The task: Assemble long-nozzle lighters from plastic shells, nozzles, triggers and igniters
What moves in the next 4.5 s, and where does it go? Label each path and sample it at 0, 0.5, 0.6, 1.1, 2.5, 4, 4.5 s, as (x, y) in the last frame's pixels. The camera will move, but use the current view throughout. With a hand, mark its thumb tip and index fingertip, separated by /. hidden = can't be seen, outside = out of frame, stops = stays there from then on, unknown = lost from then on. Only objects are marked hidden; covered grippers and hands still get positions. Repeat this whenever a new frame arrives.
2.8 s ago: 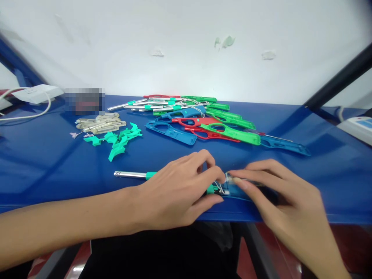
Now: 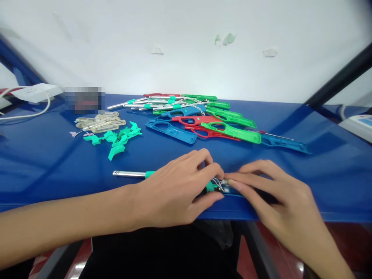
blue lighter body with metal nozzle and green trigger: (211, 187) (211, 187) (213, 189) (220, 190) (213, 184) stops
clear igniter unit with metal head: (228, 184) (228, 184) (229, 184) (228, 183) (239, 187) stops
left hand: (221, 194)/(221, 183) (220, 195)/(221, 185) (221, 195)/(222, 187) (220, 193)/(223, 188) (213, 191)/(218, 195) (219, 195)/(223, 191) (220, 196)/(221, 192)
right hand: (235, 182)/(225, 181) (236, 182)/(224, 180) (236, 182)/(224, 180) (233, 181)/(225, 182) (250, 193)/(243, 193) (242, 203)/(237, 195) (243, 204)/(237, 195)

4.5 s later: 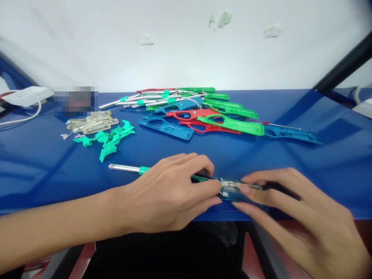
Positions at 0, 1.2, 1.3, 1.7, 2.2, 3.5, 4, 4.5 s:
blue lighter body with metal nozzle and green trigger: (214, 183) (210, 170) stops
blue plastic shell cover: (169, 129) (169, 129) (169, 129) (169, 129) (170, 130) (188, 141) (192, 137) (230, 149)
clear igniter unit with metal head: (237, 187) (241, 170) stops
left hand: (218, 197)/(219, 191) (100, 158)/(114, 154) (89, 153)/(100, 146) (92, 153)/(98, 142) (139, 128)/(152, 127) (150, 139)/(160, 145) (147, 133)/(161, 140) (220, 161)/(221, 148)

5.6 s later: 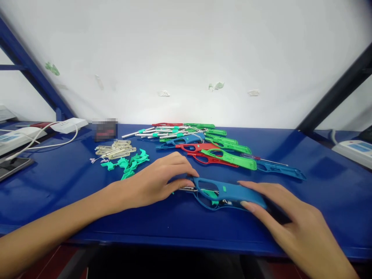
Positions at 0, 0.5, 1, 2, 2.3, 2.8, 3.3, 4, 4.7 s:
blue plastic shell cover: (228, 193) (229, 195) (227, 198) (227, 199) (227, 199) (227, 200) (227, 199) (226, 201) (224, 198)
left hand: (192, 183)/(198, 179) (193, 190)/(198, 184) (194, 194)/(198, 188) (194, 194)/(198, 192) (193, 194)/(196, 191) (192, 193)/(197, 191) (192, 192)/(198, 193) (193, 195)/(198, 190) (199, 201)/(203, 186)
right hand: (246, 203)/(241, 185) (247, 205)/(242, 188) (245, 209)/(241, 190) (245, 210)/(240, 192) (245, 210)/(239, 192) (244, 212)/(238, 189) (244, 212)/(236, 188) (244, 217)/(229, 195) (243, 213)/(228, 194)

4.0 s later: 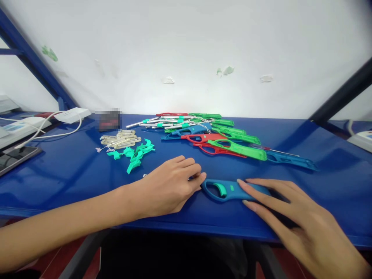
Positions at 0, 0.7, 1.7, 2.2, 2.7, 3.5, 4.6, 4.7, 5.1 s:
blue lighter body with metal nozzle and green trigger: (220, 191) (219, 188) (225, 192) (224, 199) (228, 192) (226, 196) (227, 201) (227, 202) (222, 191)
blue plastic shell cover: (235, 190) (232, 188) (237, 193) (237, 198) (242, 194) (240, 197) (241, 204) (241, 205) (238, 196)
left hand: (201, 184)/(205, 179) (206, 190)/(210, 176) (208, 189)/(210, 185) (214, 198)/(214, 194) (214, 196)/(223, 177) (218, 197)/(213, 186) (219, 199)/(220, 188) (218, 199)/(221, 189) (215, 195)/(211, 174)
right hand: (253, 206)/(238, 184) (252, 202)/(237, 183) (253, 207)/(245, 193) (251, 210)/(242, 196) (260, 197)/(253, 186) (251, 209)/(246, 195) (245, 210)/(239, 202) (245, 211)/(240, 203) (255, 208)/(246, 197)

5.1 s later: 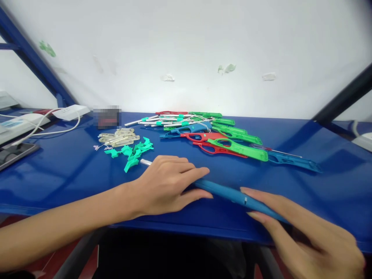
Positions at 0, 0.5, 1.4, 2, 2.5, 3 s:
blue lighter body with metal nozzle and green trigger: (221, 191) (218, 190) (220, 195) (219, 182) (222, 185) (222, 186)
blue plastic shell cover: (238, 197) (236, 196) (236, 201) (239, 190) (243, 188) (241, 189)
left hand: (214, 196)/(210, 174) (214, 196)/(205, 183) (217, 203)/(212, 181) (204, 178)/(207, 170) (213, 194)/(216, 171) (206, 184)/(206, 178)
right hand: (255, 210)/(246, 199) (253, 210)/(248, 199) (248, 213)/(244, 200) (267, 204)/(260, 189) (274, 193)/(263, 177) (307, 188)/(255, 180)

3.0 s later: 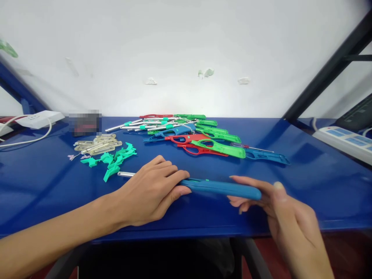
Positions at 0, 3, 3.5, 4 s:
blue lighter body with metal nozzle and green trigger: (202, 187) (189, 180) (188, 181) (203, 194)
blue plastic shell cover: (219, 188) (205, 200) (204, 201) (222, 206)
left hand: (186, 186)/(189, 180) (190, 184)/(203, 183) (189, 188)/(203, 184) (190, 186)/(202, 175)

